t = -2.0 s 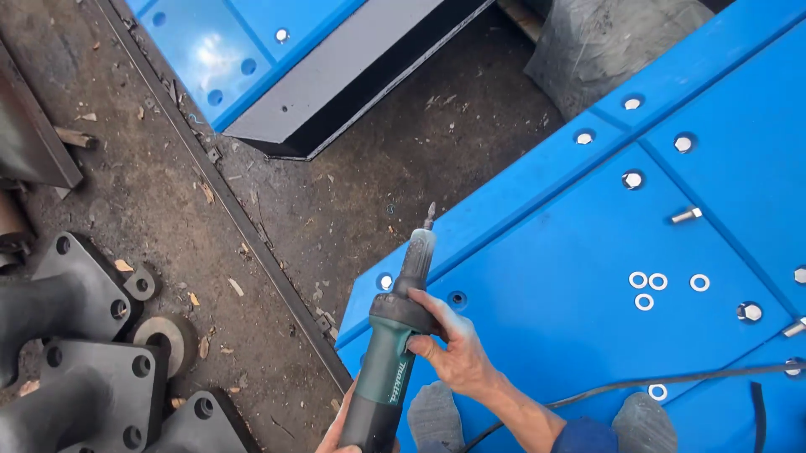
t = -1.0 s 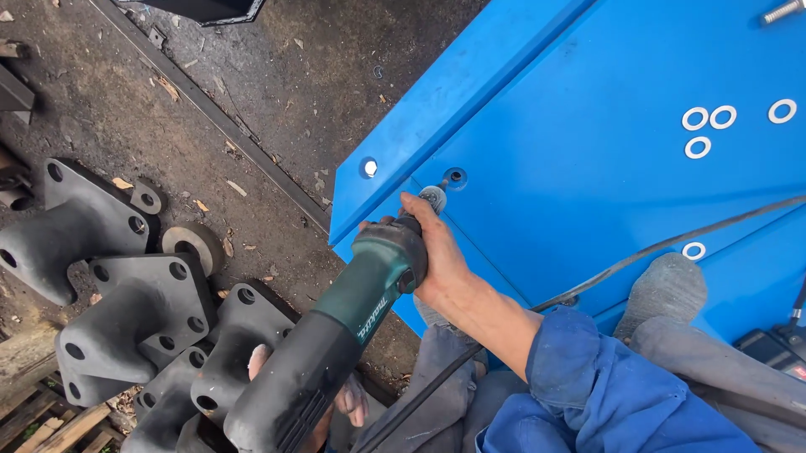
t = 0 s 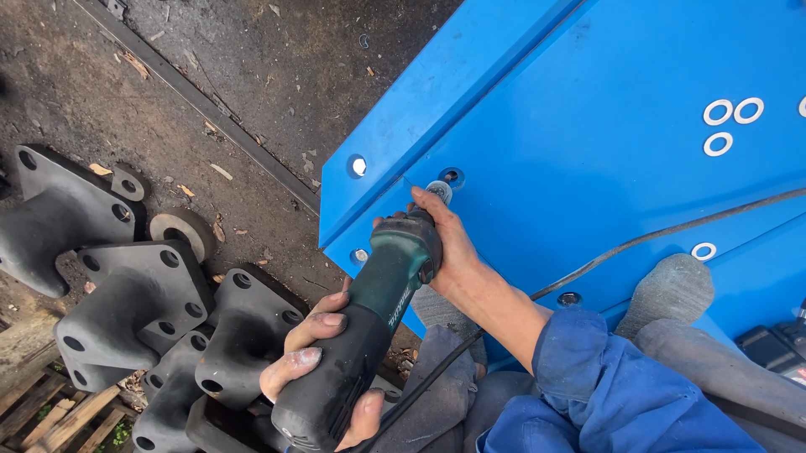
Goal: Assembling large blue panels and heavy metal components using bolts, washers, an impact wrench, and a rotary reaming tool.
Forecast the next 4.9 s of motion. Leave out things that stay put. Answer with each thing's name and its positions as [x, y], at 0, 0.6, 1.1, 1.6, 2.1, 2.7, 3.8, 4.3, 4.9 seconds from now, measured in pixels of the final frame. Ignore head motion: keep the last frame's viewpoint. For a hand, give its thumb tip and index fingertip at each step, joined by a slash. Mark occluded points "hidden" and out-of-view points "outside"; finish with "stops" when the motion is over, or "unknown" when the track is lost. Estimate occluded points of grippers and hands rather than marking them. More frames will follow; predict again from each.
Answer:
green and black corded Makita die grinder: [375, 298] [383, 284] [394, 273] [401, 272] [405, 271] [404, 275] [406, 285] [381, 306] [383, 293]
left hand: [380, 392]/[308, 350] [389, 362]/[323, 336] [398, 350]/[334, 323] [410, 358]/[343, 315] [418, 368]/[357, 319] [415, 367]/[344, 325] [424, 384]/[357, 340] [394, 410]/[315, 379] [400, 387]/[328, 361]

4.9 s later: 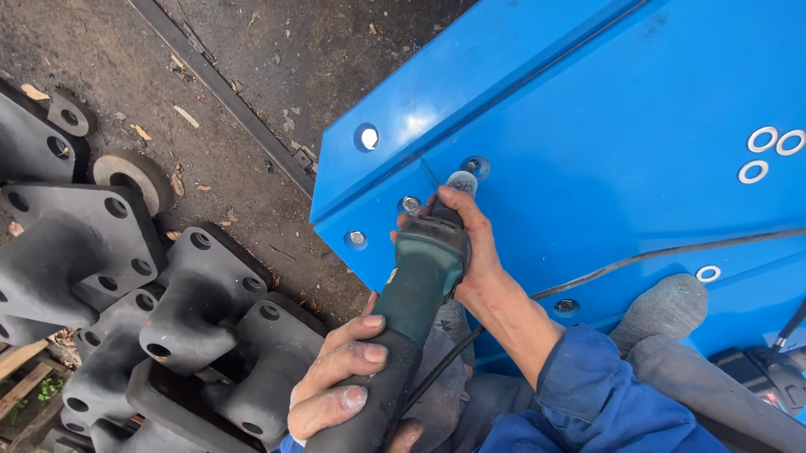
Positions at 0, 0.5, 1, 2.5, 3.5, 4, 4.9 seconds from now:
green and black corded Makita die grinder: [407, 306] [416, 298] [421, 286] [412, 292] [441, 278] [444, 278] [444, 293]
left hand: [424, 421]/[354, 393] [431, 416]/[362, 379] [427, 403]/[367, 359] [428, 400]/[357, 365] [396, 386]/[382, 357] [394, 380]/[394, 356] [461, 409]/[411, 364]
right hand: [447, 189]/[435, 204] [453, 186]/[442, 199] [456, 180]/[437, 195] [453, 182]/[441, 198] [474, 174]/[454, 189] [476, 174]/[455, 189] [471, 181]/[453, 197]

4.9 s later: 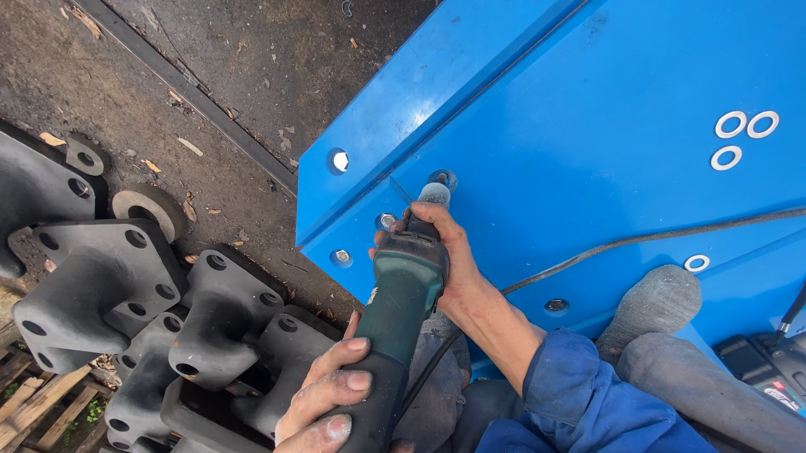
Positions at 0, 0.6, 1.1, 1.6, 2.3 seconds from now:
left hand: [409, 443]/[340, 410] [380, 429]/[331, 386] [327, 434]/[325, 414] [401, 444]/[320, 412] [416, 441]/[340, 407]

